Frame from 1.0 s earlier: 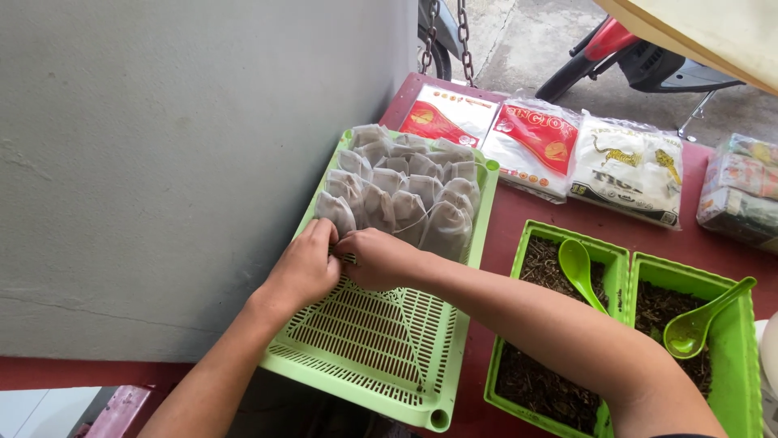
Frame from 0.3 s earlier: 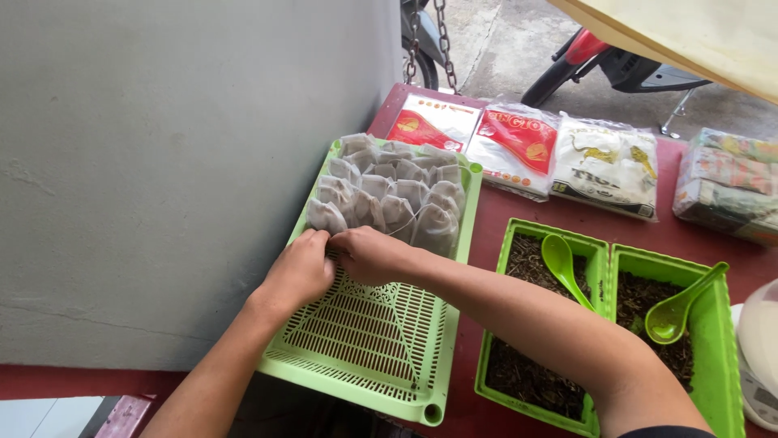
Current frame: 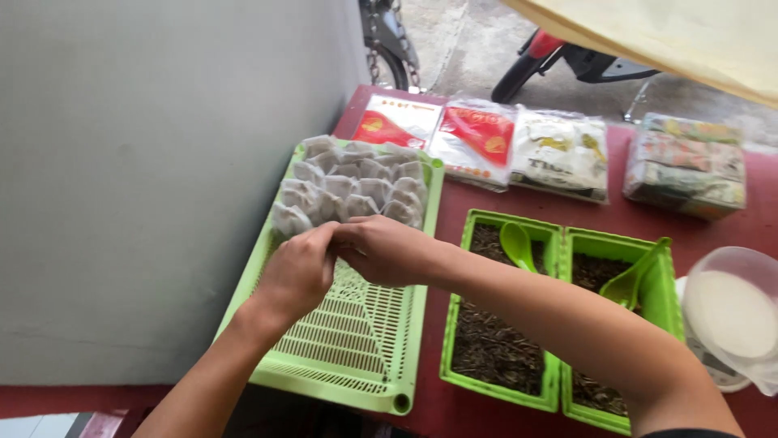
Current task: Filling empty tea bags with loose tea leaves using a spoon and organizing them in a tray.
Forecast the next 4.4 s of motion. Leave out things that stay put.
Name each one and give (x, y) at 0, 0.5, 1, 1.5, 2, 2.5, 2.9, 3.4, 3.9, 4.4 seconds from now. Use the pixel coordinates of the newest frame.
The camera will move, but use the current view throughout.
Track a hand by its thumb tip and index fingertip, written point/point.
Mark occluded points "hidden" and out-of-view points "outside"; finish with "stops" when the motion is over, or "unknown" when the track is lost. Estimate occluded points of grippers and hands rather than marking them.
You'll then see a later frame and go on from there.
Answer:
empty white tea bag: hidden outside outside outside outside outside outside (687, 294) (647, 282) (641, 288)
left hand: (332, 246)/(341, 238) (583, 262)/(558, 269) outside outside outside outside outside (663, 309)/(681, 276) (616, 272)/(631, 271) (599, 281)/(607, 291)
right hand: (340, 250)/(333, 253) (604, 262)/(593, 262) outside outside outside outside outside (698, 277)/(695, 280) (630, 289)/(645, 267) (639, 300)/(657, 281)

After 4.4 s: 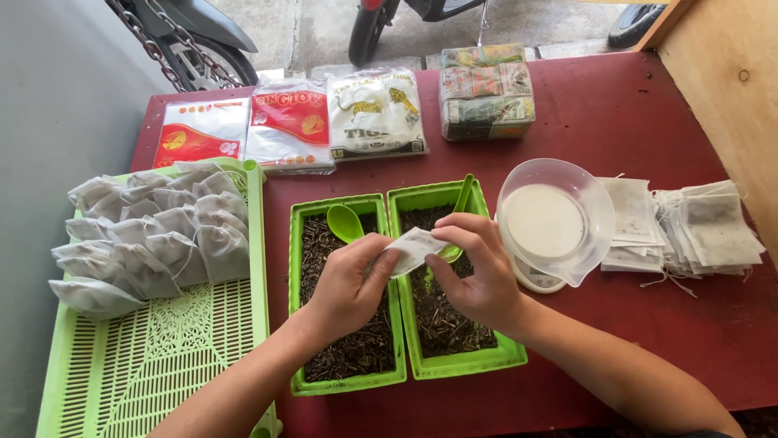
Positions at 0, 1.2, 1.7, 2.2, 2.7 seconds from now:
empty white tea bag: (413, 249) (423, 270) stops
left hand: (392, 250)/(408, 254) (412, 263)/(425, 268) (412, 263)/(424, 268) (419, 268)/(426, 270) (420, 272)/(424, 275)
right hand: (428, 255)/(433, 234) (430, 260)/(436, 248) stops

